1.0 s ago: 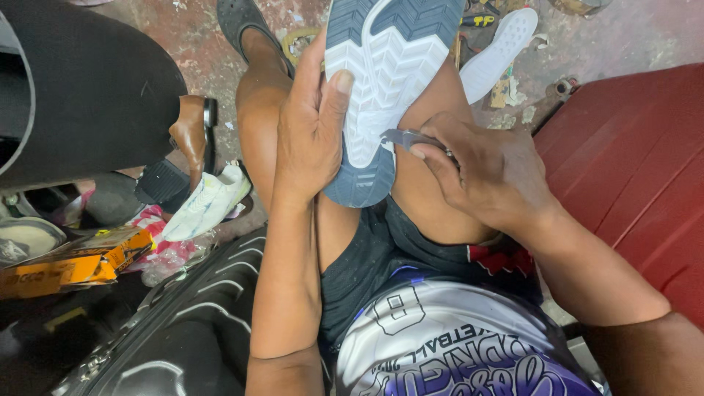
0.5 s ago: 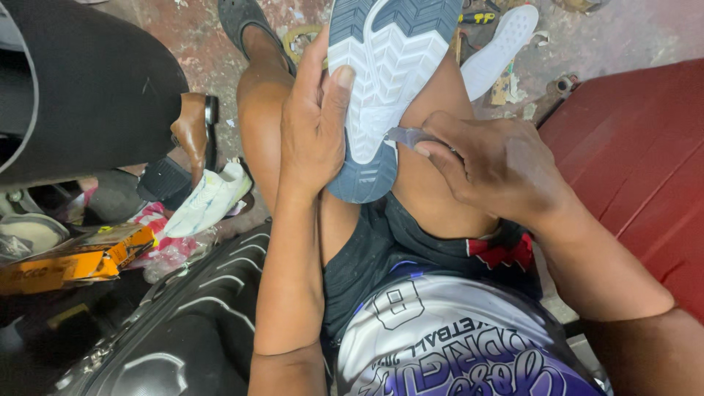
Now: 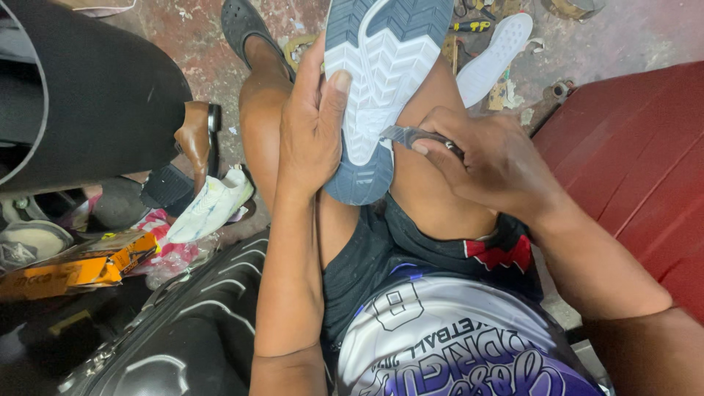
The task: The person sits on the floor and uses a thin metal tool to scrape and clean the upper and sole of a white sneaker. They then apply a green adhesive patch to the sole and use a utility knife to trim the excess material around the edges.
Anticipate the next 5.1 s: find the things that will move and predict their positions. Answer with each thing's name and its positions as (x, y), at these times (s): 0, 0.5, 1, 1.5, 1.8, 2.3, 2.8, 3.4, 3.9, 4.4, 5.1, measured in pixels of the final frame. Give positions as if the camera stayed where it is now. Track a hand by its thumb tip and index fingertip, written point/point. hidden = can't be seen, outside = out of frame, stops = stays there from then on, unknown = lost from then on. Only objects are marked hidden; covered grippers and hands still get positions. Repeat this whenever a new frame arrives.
white and blue shoe sole: (380, 70) (382, 65) (382, 69) (382, 71) (380, 72) (333, 43) outside (267, 54) (275, 61) (286, 63) (301, 67)
metal utility knife: (424, 140) (420, 140) (420, 142) (422, 145) (422, 146) (470, 99) (454, 102) (409, 127) (411, 133) (430, 129) (433, 114)
left hand: (347, 77)/(336, 34) (346, 76)/(336, 35) (346, 79)/(334, 38) (346, 79)/(335, 38) (345, 78)/(334, 35) (298, 64)/(300, 21) (284, 90)/(266, 70) (342, 133)/(332, 125) (341, 135)/(331, 133) (349, 140)/(339, 140) (355, 148)/(340, 126)
right hand: (416, 144)/(427, 139) (412, 146)/(430, 141) (412, 150)/(431, 142) (416, 149)/(438, 146) (418, 151)/(436, 147) (440, 130)/(437, 107) (390, 150)/(420, 108) (363, 151)/(402, 120) (367, 160)/(399, 116) (376, 170)/(399, 134) (384, 163)/(404, 130)

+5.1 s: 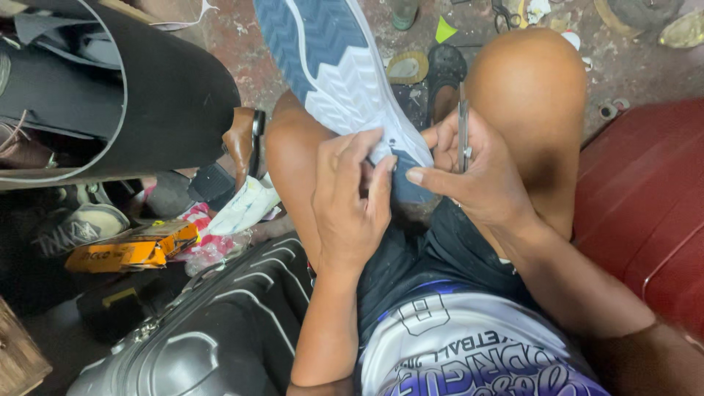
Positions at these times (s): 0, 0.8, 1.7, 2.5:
white and blue shoe sole: (343, 82) (340, 113) (338, 99) (336, 114)
metal utility knife: (463, 132) (456, 138) (463, 140) (457, 146)
left hand: (386, 158)/(374, 137) (387, 166)/(375, 161) (380, 160)/(372, 153) (377, 166)/(366, 162)
right hand: (412, 174)/(434, 145) (410, 185)/(425, 154) (414, 182)/(429, 147) (413, 189)/(426, 155)

